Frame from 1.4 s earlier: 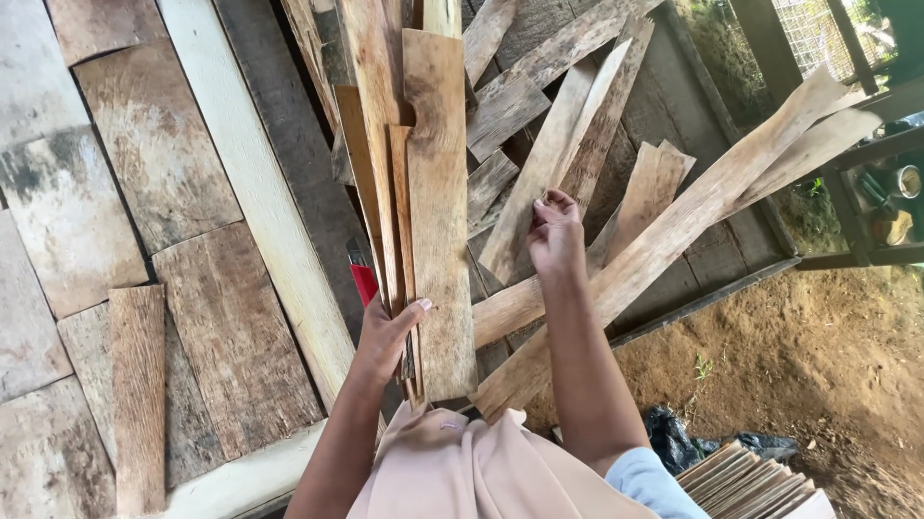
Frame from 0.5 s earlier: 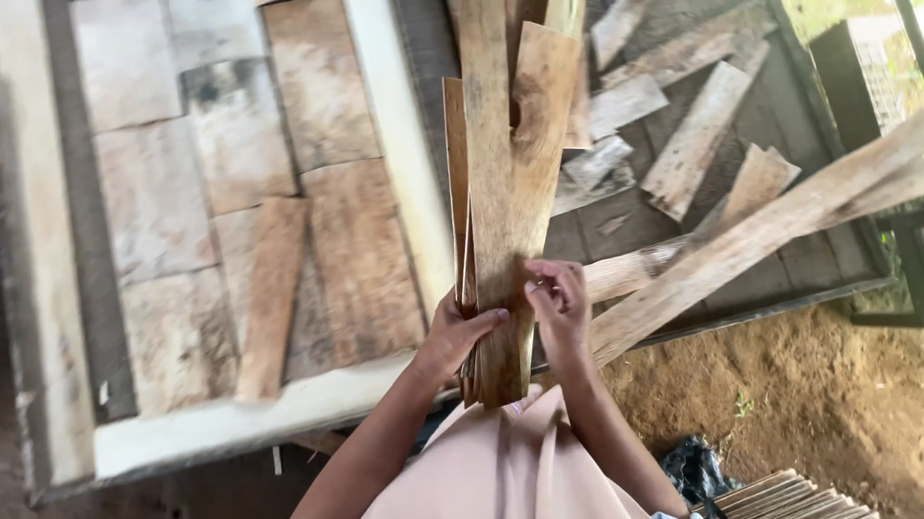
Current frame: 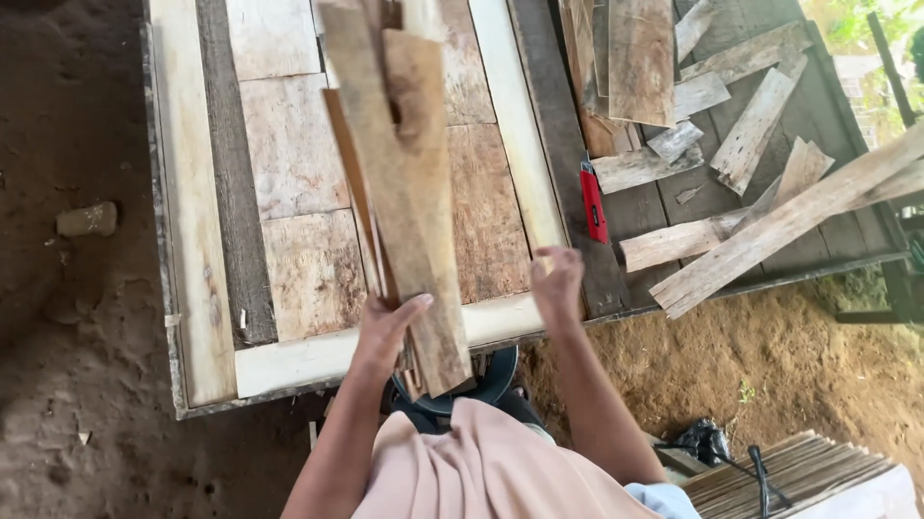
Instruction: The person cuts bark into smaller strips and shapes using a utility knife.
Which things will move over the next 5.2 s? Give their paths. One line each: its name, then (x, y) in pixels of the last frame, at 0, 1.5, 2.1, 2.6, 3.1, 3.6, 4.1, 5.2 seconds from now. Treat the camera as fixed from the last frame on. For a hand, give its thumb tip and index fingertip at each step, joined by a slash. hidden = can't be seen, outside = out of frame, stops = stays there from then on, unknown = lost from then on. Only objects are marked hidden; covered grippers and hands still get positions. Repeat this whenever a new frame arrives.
red utility knife: (593, 202) (550, 227) (386, 260) (406, 277) (165, 217) (109, 125) (293, 110) (310, 93)
bundle of long bark strips: (404, 195) (509, 193) (301, 189) (219, 192) (84, 105) outside outside outside
long narrow grey-brown bark strip: (401, 202) (493, 210) (290, 194) (217, 204) (88, 76) outside outside outside
short orange-brown grained bark strip: (403, 232) (403, 232) (403, 232) (401, 224) (147, 149) (93, 54) (307, 60) (327, 7)
left hand: (443, 300)/(423, 281) (522, 311)/(502, 289) (271, 291)/(268, 280) (223, 308)/(220, 288) (103, 220)/(121, 199) (28, 110)/(59, 99) outside outside
right hand: (533, 265)/(535, 255) (529, 240)/(533, 248) (376, 286)/(405, 280) (376, 278)/(390, 287) (144, 223)/(160, 230) (74, 134)/(97, 146) (289, 103)/(287, 112) (296, 83)/(299, 93)

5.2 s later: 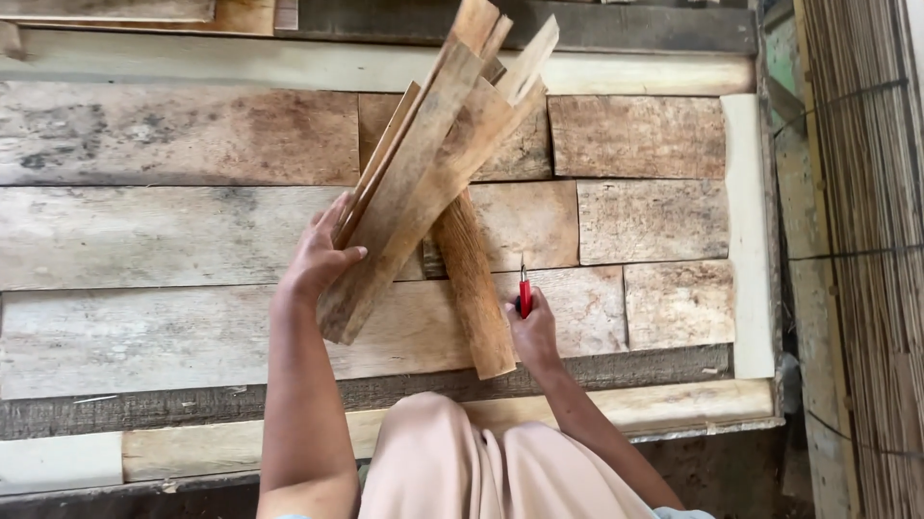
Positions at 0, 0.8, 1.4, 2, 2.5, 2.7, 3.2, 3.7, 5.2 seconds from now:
red utility knife: (524, 294) (469, 317) (479, 313) (468, 289) (582, 257) (576, 293) (665, 356) (677, 353) (730, 371)
bundle of long bark strips: (426, 173) (415, 174) (393, 190) stops
long narrow grey-brown bark strip: (404, 187) (388, 167) (338, 168) (328, 189) stops
short brown bark strip with knot: hidden hidden (381, 191) (375, 160) (471, 218) (477, 235) (540, 345) (574, 384) (619, 377)
left hand: (370, 259)/(348, 196) (385, 239)/(356, 195) (333, 232)/(316, 201) (338, 199)/(339, 192) (433, 238)/(432, 224) (470, 268)/(469, 254) (491, 335)/(517, 316) (505, 405)/(486, 390) (590, 392)/(593, 364)
right hand: (500, 309)/(509, 308) (460, 335)/(489, 307) (468, 333)/(499, 296) (462, 309)/(481, 281) (543, 249)/(548, 235) (540, 297)/(542, 279) (634, 363)/(642, 335) (663, 380)/(670, 351) (707, 385)/(714, 363)

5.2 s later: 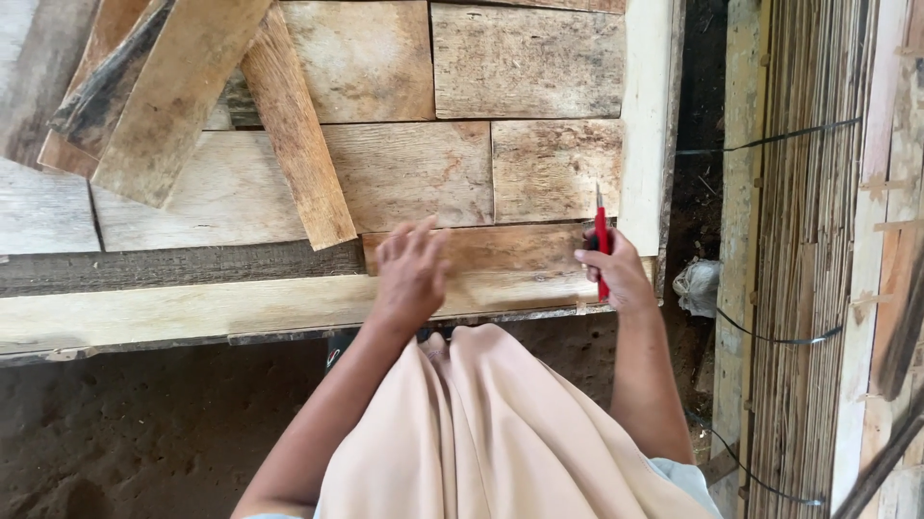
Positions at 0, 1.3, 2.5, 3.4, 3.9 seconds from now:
red utility knife: (601, 242) (521, 231) (427, 237) (357, 198) (406, 168)
short orange-brown grained bark strip: (299, 130) (299, 130) (299, 130) (296, 178) (307, 155)
short brown bark strip with knot: (484, 252) (475, 262) (482, 284) (456, 271) (460, 267)
left hand: (445, 268)/(449, 236) (478, 291)/(468, 295) (487, 269)/(414, 251) (485, 271)/(424, 255) (486, 273)/(424, 255)
right hand: (574, 257)/(587, 236) (530, 263)/(523, 248) (434, 249)/(434, 230) (339, 225)/(357, 212) (385, 202)/(385, 167)

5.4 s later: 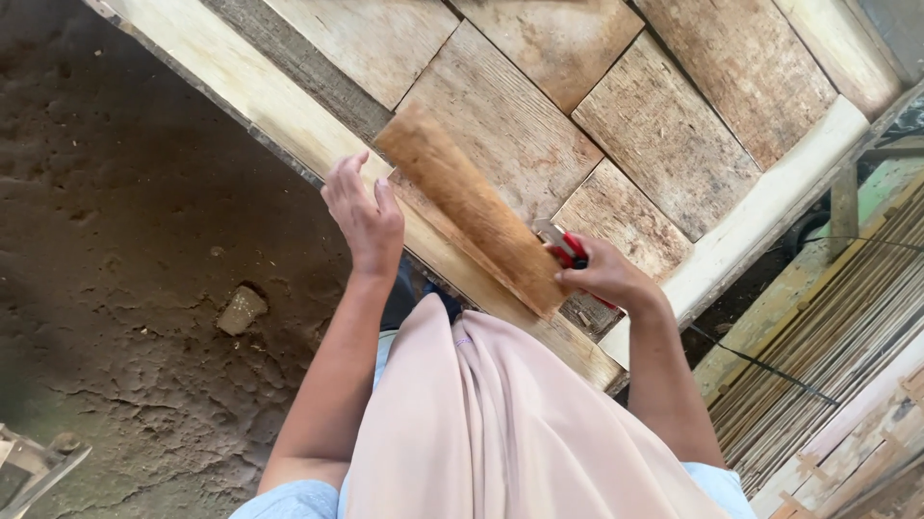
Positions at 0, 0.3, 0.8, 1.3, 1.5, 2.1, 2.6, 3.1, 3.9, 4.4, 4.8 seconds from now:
red utility knife: (569, 248) (538, 247) (551, 266) (562, 274) (563, 276) (577, 282) (593, 291) stops
short orange-brown grained bark strip: (474, 209) (456, 221) (454, 218) (455, 214) (455, 213) (463, 216) (473, 223) stops
short brown bark strip with knot: (448, 231) (448, 231) (448, 231) (546, 306) (546, 308) (552, 309) (564, 313) stops
left hand: (380, 184)/(369, 154) (434, 221)/(395, 176) (435, 220)/(395, 171) (434, 220)/(391, 172) (436, 221)/(390, 175) (433, 212)/(385, 149) (438, 218)/(384, 153) (440, 220)/(390, 156) (388, 197)/(390, 152) (391, 191)/(390, 152) (400, 187)/(389, 152)
right hand: (554, 282)/(551, 259) (535, 282)/(531, 250) (535, 295)/(546, 263) (543, 304)/(556, 273) (543, 299)/(552, 274) (548, 295)/(555, 280) (567, 296)/(574, 285) (568, 298)/(575, 290) (563, 291)/(576, 283) stops

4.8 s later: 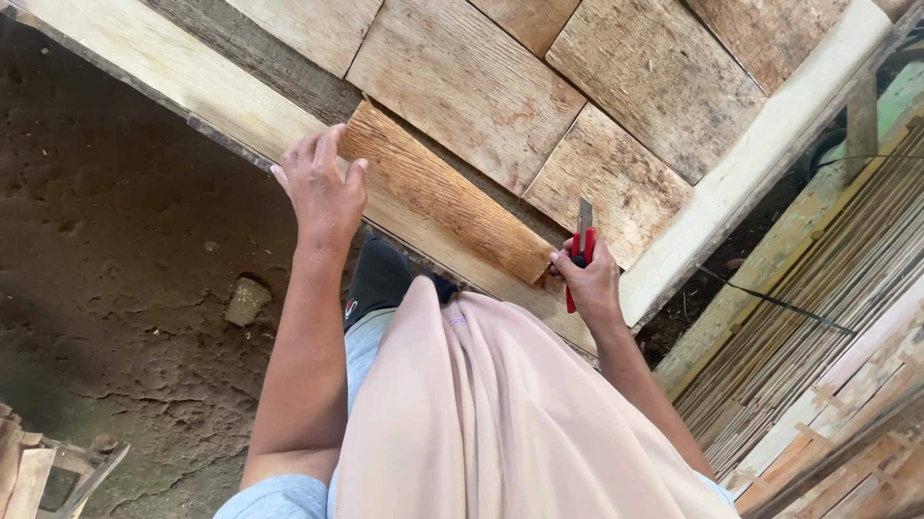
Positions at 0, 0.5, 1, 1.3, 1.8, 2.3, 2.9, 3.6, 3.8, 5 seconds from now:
red utility knife: (580, 248) (581, 247) (580, 248) (581, 248) (577, 248) (635, 218) (420, 142) (391, 134) (422, 154) (523, 223)
short orange-brown grained bark strip: (448, 195) (445, 198) (444, 199) (445, 201) (448, 200) (451, 203) (427, 198) (438, 208) (450, 209) (445, 201)
short brown bark strip with knot: (550, 281) (550, 281) (549, 282) (550, 284) (548, 281) (392, 126) stops
left hand: (364, 167)/(346, 130) (378, 174)/(341, 138) (377, 173)/(339, 139) (377, 173)/(356, 130) (376, 171)/(384, 155) (460, 217)/(390, 155) (459, 221)/(391, 156) (456, 208)/(400, 153) (459, 215)/(410, 161) (468, 217)/(410, 141)
right hand: (552, 256)/(566, 246) (552, 258)/(565, 248) (553, 257)/(566, 247) (552, 257)/(565, 248) (553, 255)/(567, 246) (610, 214)/(624, 209) (421, 166)/(437, 160) (401, 154)/(412, 155) (439, 172)/(447, 170) (534, 238)/(540, 236)

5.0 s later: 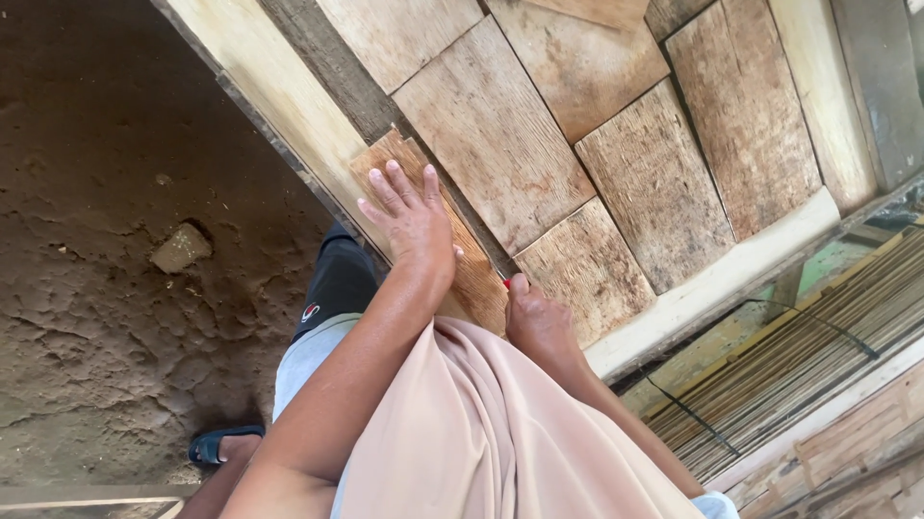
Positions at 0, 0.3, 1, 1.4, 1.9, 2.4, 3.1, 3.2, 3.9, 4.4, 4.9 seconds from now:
red utility knife: (507, 283) (520, 302) (502, 279) (504, 282) (517, 283) (507, 280) (509, 288) (511, 291) (503, 304) (502, 306) (499, 272)
right hand: (513, 300)/(518, 299) (526, 320)/(530, 320) (499, 290)/(509, 292) (498, 293)/(508, 296) (508, 298)/(517, 299) (503, 292)/(510, 294) (511, 302)/(515, 303) (514, 306)/(519, 307) (482, 329)/(519, 296) (483, 329)/(518, 296) (499, 285)/(503, 280)

